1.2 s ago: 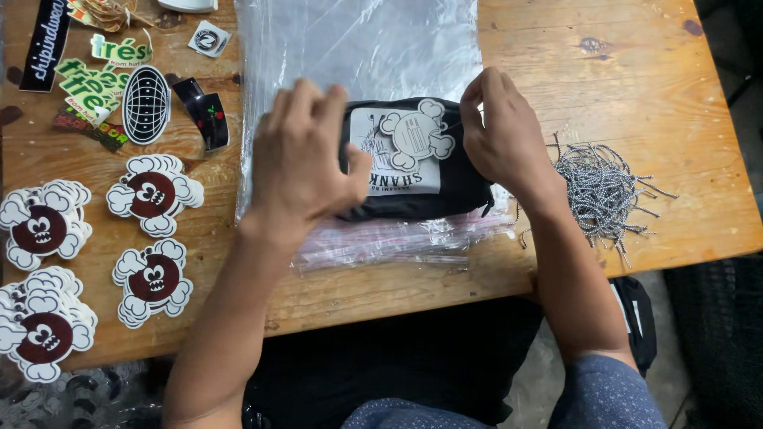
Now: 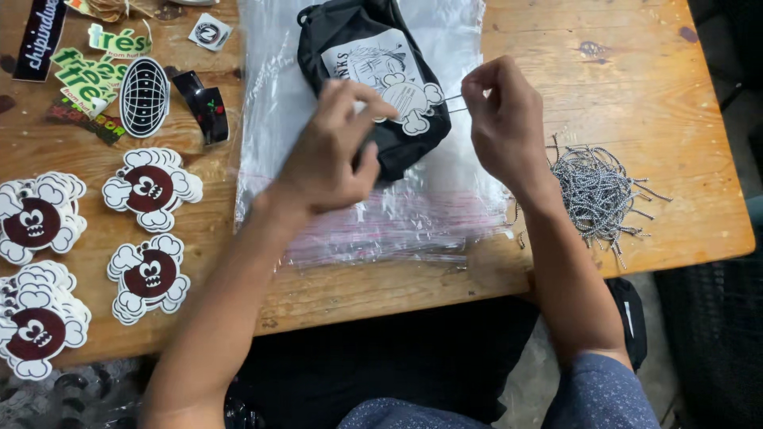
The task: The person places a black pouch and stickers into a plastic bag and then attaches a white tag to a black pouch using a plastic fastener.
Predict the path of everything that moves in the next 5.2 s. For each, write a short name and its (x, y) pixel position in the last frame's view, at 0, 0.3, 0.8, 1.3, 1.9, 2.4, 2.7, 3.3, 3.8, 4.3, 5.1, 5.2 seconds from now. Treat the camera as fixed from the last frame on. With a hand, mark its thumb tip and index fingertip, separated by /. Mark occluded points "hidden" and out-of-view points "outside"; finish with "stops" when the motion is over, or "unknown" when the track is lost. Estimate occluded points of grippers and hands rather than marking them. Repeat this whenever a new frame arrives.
white skull-shaped tag with string: (408, 101) (451, 104) (441, 115) (429, 110) (420, 181) (415, 195) (411, 192) (410, 190) (418, 186) (419, 190) stops
left hand: (369, 144)/(392, 117) (380, 181)/(403, 164) (379, 146)/(395, 133) (397, 137)/(386, 151) (381, 155)/(385, 164) (396, 125)/(397, 138) (407, 137)/(403, 128) (400, 128)/(407, 125) (401, 128)/(408, 128) (403, 132)/(405, 135) (397, 138)/(419, 135) (398, 140)/(418, 140)
right hand: (471, 87)/(471, 93) (494, 61)/(496, 69) (418, 144)/(403, 131) (413, 149)/(408, 144) (398, 160)/(415, 139) (443, 176)/(442, 178) (426, 167)/(419, 159) (420, 128)/(411, 129) (415, 120)/(410, 111) (399, 131)/(397, 119) (405, 140)/(407, 147) (406, 140)/(407, 149)

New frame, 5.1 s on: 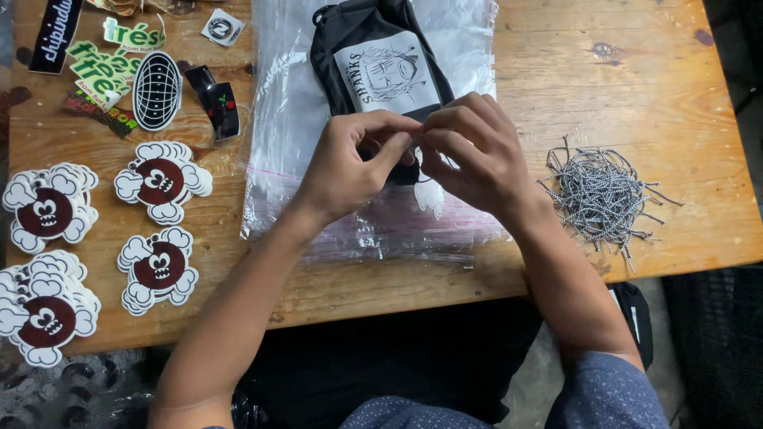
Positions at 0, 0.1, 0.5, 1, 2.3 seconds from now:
left hand: (408, 136)/(430, 133) (409, 138)/(429, 138) (404, 133)/(403, 142) (418, 133)/(425, 140) (414, 136)/(420, 137)

